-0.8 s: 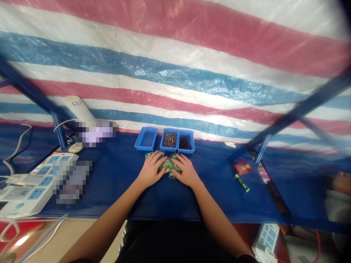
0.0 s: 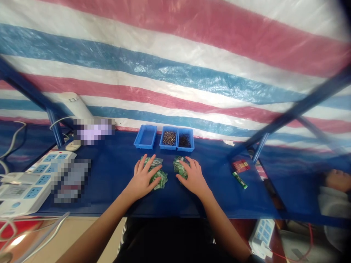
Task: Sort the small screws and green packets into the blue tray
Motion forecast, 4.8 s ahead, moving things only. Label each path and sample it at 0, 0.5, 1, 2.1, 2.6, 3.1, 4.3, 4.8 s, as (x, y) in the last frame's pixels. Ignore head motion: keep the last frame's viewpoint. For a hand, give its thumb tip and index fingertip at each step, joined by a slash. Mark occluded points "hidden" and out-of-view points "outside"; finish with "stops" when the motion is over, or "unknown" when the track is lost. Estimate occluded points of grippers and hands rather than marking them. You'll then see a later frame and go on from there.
blue plastic tray: (169, 138) (169, 138) (169, 138) (169, 138) (170, 138) (168, 137) (169, 149) (170, 149)
pile of green packets: (162, 175) (165, 176) (165, 179) (166, 176) (168, 183) stops
bunch of gold and black screws: (169, 138) (169, 138) (169, 138) (169, 138) (170, 138) (168, 137) (172, 156) (174, 168)
left hand: (159, 177)/(162, 166) (170, 191)/(173, 182) (163, 182)/(165, 175) (163, 183)/(167, 171) (165, 143)/(159, 143) (163, 141)/(160, 139) (160, 162)/(162, 158) (157, 161)/(159, 158)
right hand: (179, 175)/(180, 161) (175, 181)/(170, 173) (171, 181)/(174, 167) (176, 177)/(181, 168) (179, 164)/(177, 161) (186, 161)/(184, 160) (180, 167)/(177, 161) (181, 167)/(178, 164)

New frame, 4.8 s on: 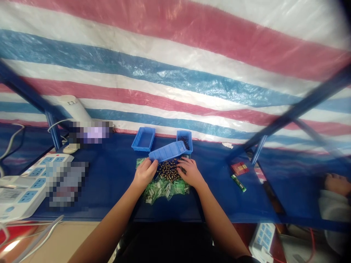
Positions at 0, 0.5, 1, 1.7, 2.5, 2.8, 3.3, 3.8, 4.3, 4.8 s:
blue plastic tray: (168, 151) (162, 135) (166, 140) stops
blue plastic tray: (185, 141) (185, 141) (185, 141) (184, 141) (164, 155) (159, 156) (166, 158) (172, 156) (189, 139) (182, 142)
bunch of small black screws: (185, 142) (185, 142) (185, 142) (183, 143) (163, 158) (160, 157) (165, 166) stops
left hand: (156, 164)/(158, 161) (156, 146)/(155, 143) (160, 146)/(156, 141) (151, 164)/(152, 159) (159, 162)/(153, 151) (156, 165)/(149, 151) (156, 171)/(157, 157) (160, 167)/(159, 155) (142, 159)/(141, 153) (148, 149)/(149, 146)
right hand: (179, 169)/(176, 167) (179, 168)/(176, 166) (182, 165)/(178, 164) (185, 151)/(181, 150) (167, 175)/(164, 172) (183, 157)/(180, 157) (180, 163)/(173, 158) (178, 159)/(181, 145) (195, 138)/(197, 136) (188, 138)/(188, 137)

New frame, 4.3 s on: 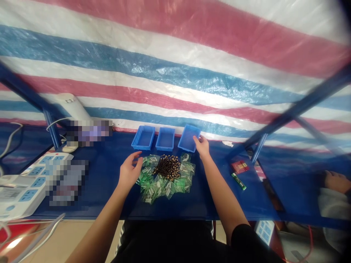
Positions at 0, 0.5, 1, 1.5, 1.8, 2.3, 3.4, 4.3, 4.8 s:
blue plastic tray: (189, 138) (182, 141) stops
pile of green packets: (166, 186) (166, 186) (166, 186) (165, 177) (166, 168) (167, 167) (166, 163) (165, 167) (164, 172)
small green packet: hidden hidden hidden hidden hidden hidden hidden (170, 163) (174, 157)
left hand: (142, 158)/(141, 152) (148, 148)/(149, 145) (155, 179)/(156, 162) (165, 184)/(163, 159) (163, 171)/(164, 155) (159, 161)/(156, 155) (163, 166)/(164, 156) (161, 167)/(164, 160) (168, 156)/(169, 153)
right hand: (195, 137)/(198, 135) (188, 137)/(188, 136) (183, 166)/(184, 152) (170, 188)/(167, 154) (169, 178)/(164, 156) (173, 160)/(169, 155) (168, 174)/(171, 155) (168, 172)/(166, 156) (170, 167)/(175, 149)

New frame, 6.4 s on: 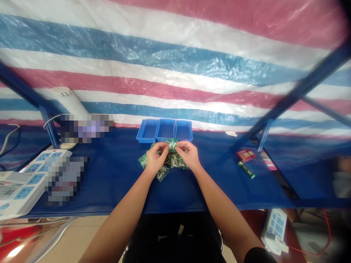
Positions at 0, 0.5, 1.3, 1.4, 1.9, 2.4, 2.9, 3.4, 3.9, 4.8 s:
small green packet: (172, 145) (171, 145) (170, 136) (170, 140) (169, 139) (170, 141) (170, 140) stops
left hand: (168, 148)/(168, 146) (169, 148)/(166, 139) (170, 139)/(170, 135) (168, 139)/(169, 139) (163, 138)/(163, 138) (165, 139)/(165, 138) (165, 139)/(164, 138) (165, 139)/(162, 138) (166, 139)/(163, 135) (165, 139)/(167, 138)
right hand: (177, 147)/(177, 144) (177, 148)/(178, 140) (175, 137)/(175, 133) (174, 139)/(174, 136) (173, 142)/(173, 140) (175, 141)/(176, 142) (174, 141)/(176, 141) (173, 141)/(174, 141) (173, 141)/(175, 142) (179, 138)/(175, 137)

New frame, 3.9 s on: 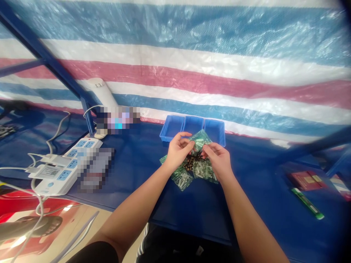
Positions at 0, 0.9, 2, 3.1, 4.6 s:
small green packet: (200, 140) (202, 142) (200, 143) (203, 151) (174, 130)
left hand: (196, 143)/(191, 137) (194, 143)/(196, 141) (196, 144)/(194, 141) (200, 150)/(199, 148) (170, 131)/(173, 131)
right hand: (205, 146)/(205, 148) (213, 143)/(207, 141) (206, 147)/(207, 144) (206, 148)/(208, 145) (221, 145)/(219, 143)

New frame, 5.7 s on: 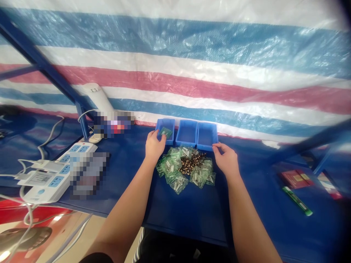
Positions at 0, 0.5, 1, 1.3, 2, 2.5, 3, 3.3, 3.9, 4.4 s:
small green packet: (186, 153) (186, 153) (186, 153) (186, 153) (186, 153) (196, 154) (197, 149) (195, 149) (196, 149) (195, 146)
left hand: (164, 135)/(161, 130) (166, 134)/(163, 129) (168, 134)/(163, 128) (168, 134)/(163, 127) (180, 157)/(179, 155) (182, 143)/(180, 144) (162, 135)/(157, 131) (164, 136)/(160, 131) (191, 148)/(191, 149) (188, 145)/(188, 147)
right hand: (215, 148)/(213, 146) (214, 148)/(212, 145) (215, 148)/(212, 145) (211, 147)/(209, 145) (196, 156)/(192, 156) (192, 156)/(191, 149) (205, 146)/(204, 148) (203, 147)/(202, 149) (205, 145)/(203, 144) (202, 147)/(202, 144)

